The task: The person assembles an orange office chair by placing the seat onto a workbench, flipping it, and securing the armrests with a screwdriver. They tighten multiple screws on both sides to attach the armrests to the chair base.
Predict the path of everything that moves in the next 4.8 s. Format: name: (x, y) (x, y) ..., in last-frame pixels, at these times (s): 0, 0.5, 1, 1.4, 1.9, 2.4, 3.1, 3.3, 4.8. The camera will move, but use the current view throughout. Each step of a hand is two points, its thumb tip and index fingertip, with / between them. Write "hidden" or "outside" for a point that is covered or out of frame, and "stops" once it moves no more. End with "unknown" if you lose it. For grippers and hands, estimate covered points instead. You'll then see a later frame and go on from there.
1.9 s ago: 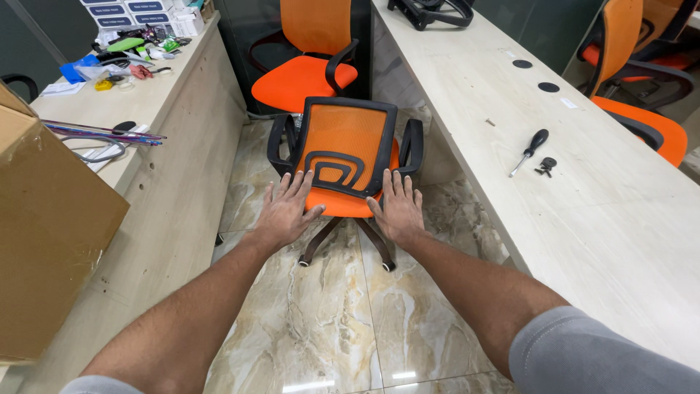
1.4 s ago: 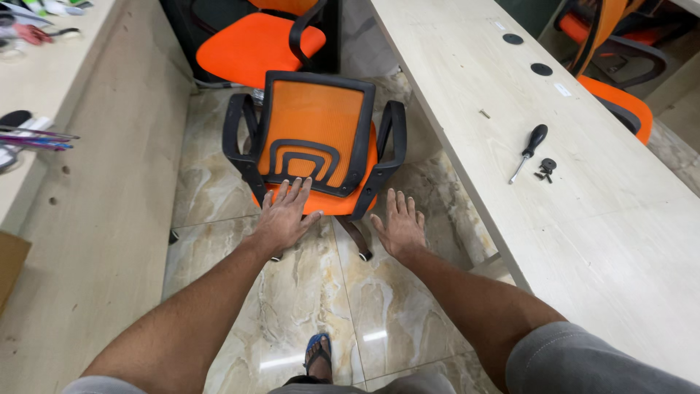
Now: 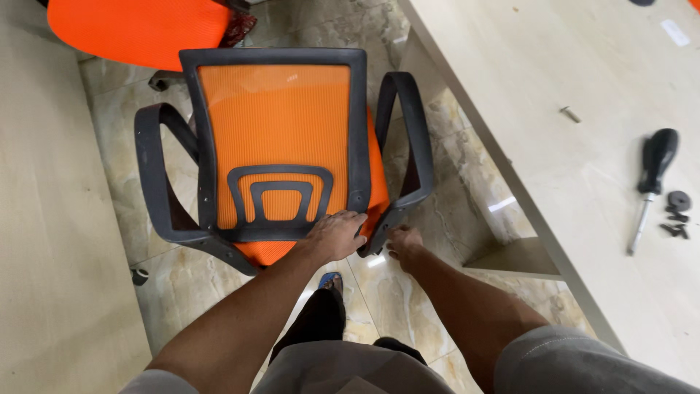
bunch of black screws with round black cap: (677, 214) (677, 214) (677, 214) (677, 214) (677, 214) (637, 197) (672, 213) (674, 213) hidden
dark screw: hidden hidden (413, 229) (555, 214) (646, 226) hidden hidden hidden hidden
left hand: (364, 239)/(361, 213) (347, 237)/(344, 207) (386, 219)/(388, 209) (523, 223)/(538, 202) (583, 218)/(595, 202) (632, 189)/(646, 167) (542, 126)/(551, 117) (557, 126)/(574, 113) (655, 238)/(661, 226)
right hand: (387, 231)/(385, 229) (392, 215)/(384, 213) (418, 233)/(412, 239) (557, 224)/(551, 226) (646, 240)/(637, 238) (628, 207)/(655, 185) (675, 207)/(694, 201) (686, 207)/outside (695, 253)/(696, 235)

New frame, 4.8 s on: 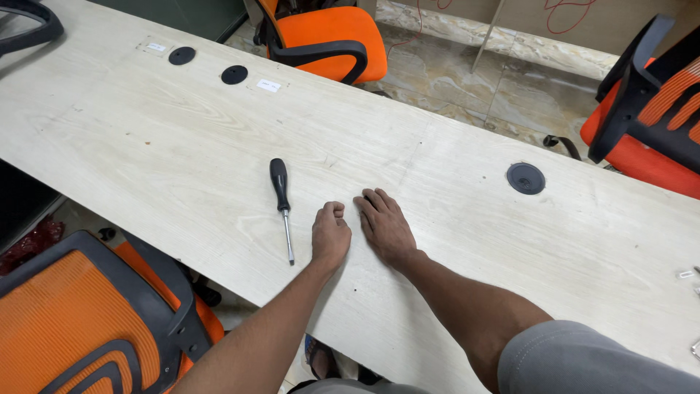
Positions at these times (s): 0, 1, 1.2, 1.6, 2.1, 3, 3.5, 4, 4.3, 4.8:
orange mesh backrest with black frame: (71, 328) (71, 328) (71, 328) (71, 328) (71, 328) (71, 328) (94, 338) (135, 324) (150, 331) (159, 335)
black-handled screwdriver: (283, 207) (369, 175) (405, 195) (450, 227) (419, 235) (419, 235) hidden hidden hidden hidden
bunch of black screws with round black cap: hidden (386, 216) (377, 220) (396, 226) (395, 225) (392, 222) (392, 222) hidden hidden hidden
left hand: (340, 220)/(341, 207) (368, 194)/(373, 207) (403, 217)/(404, 223) (406, 244)/(396, 205) (365, 246)/(363, 211) (198, 279)/(201, 269) outside outside outside outside
right hand: (358, 215)/(357, 198) (381, 221)/(369, 218) (414, 219)/(403, 232) (447, 257)/(448, 255) (369, 238)/(372, 209) (253, 277)/(235, 252) (162, 393)/(171, 381) outside outside/(192, 393) (185, 381)/(202, 384)

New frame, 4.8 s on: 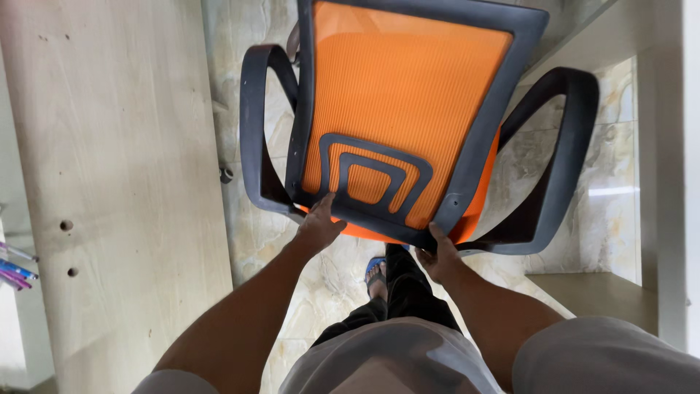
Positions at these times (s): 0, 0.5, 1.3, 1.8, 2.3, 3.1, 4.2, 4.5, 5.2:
orange mesh backrest with black frame: (402, 115) (397, 115) outside outside outside outside outside outside outside
left hand: (344, 223)/(329, 193) (372, 268)/(378, 212) (288, 17)/outside unknown
right hand: (431, 222)/(425, 231) (427, 243)/(429, 248) unknown

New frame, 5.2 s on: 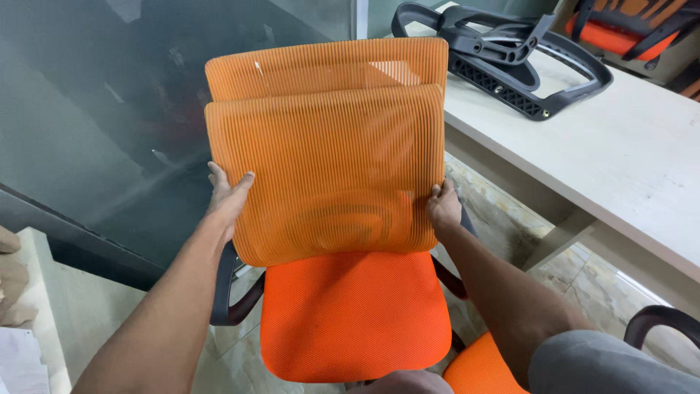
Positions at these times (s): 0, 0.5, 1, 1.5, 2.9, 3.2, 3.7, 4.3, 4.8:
orange office chair seat with armrests and wheeled base: (492, 370) (492, 370) (492, 370) (492, 370) outside outside outside outside outside
orange mesh backrest with black frame: (328, 175) (322, 148) stops
left hand: (253, 173)/(209, 166) (365, 248)/(354, 230) (401, 309)/(397, 290) (501, 390)/(486, 363) outside outside outside outside outside
right hand: (436, 190)/(438, 187) (472, 279)/(498, 270) outside outside outside outside outside outside outside

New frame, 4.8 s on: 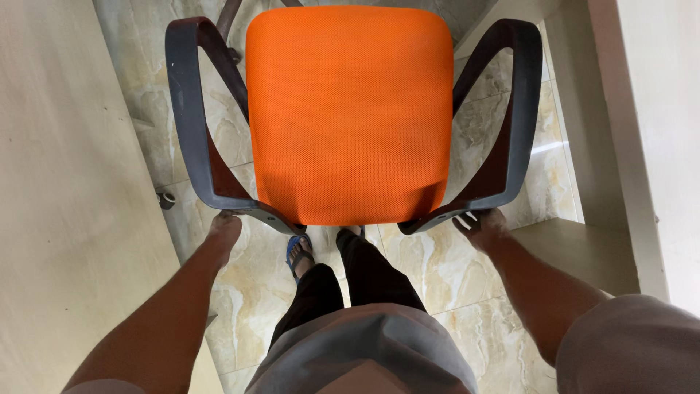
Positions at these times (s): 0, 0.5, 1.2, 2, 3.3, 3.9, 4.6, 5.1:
orange office chair seat with armrests and wheeled base: (350, 115) (350, 115) (358, 99) (357, 117) (562, 133) hidden hidden hidden
left hand: (237, 224)/(237, 214) (248, 225)/(252, 215) (235, 146)/(253, 151) (201, 159)/(226, 144) outside unknown
right hand: (482, 204)/(468, 200) (481, 203)/(472, 198) (480, 163)/(459, 156) (515, 135)/(486, 127) outside unknown

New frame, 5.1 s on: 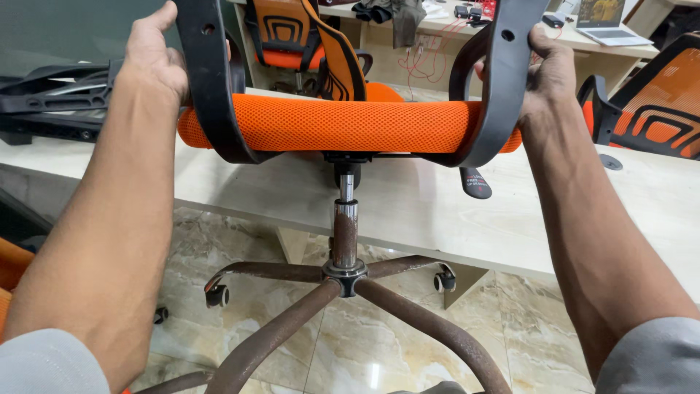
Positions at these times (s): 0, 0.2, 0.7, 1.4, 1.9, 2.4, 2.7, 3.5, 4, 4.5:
orange office chair seat with armrests and wheeled base: (348, 126) (347, 125) (336, 138) (311, 169) (324, 165) (357, 149) (397, 159) (400, 132) (405, 94) (399, 80)
left hand: (168, 0)/(211, 37) (158, 7)/(188, 40) (332, 295)/(299, 258) (312, 273)/(342, 260) (289, 254)/(306, 253) (249, 239)/(260, 232) (231, 230)/(242, 223) (177, 131)/(192, 135) outside outside
right hand: (540, 28)/(511, 33) (541, 29)/(513, 40) (520, 42)/(491, 55) (512, 80)/(488, 95) (527, 77)/(502, 95) (553, 115)/(522, 135) (565, 132)/(536, 153) (511, 206)/(474, 211) (432, 202)/(403, 199) (378, 191)/(355, 184)

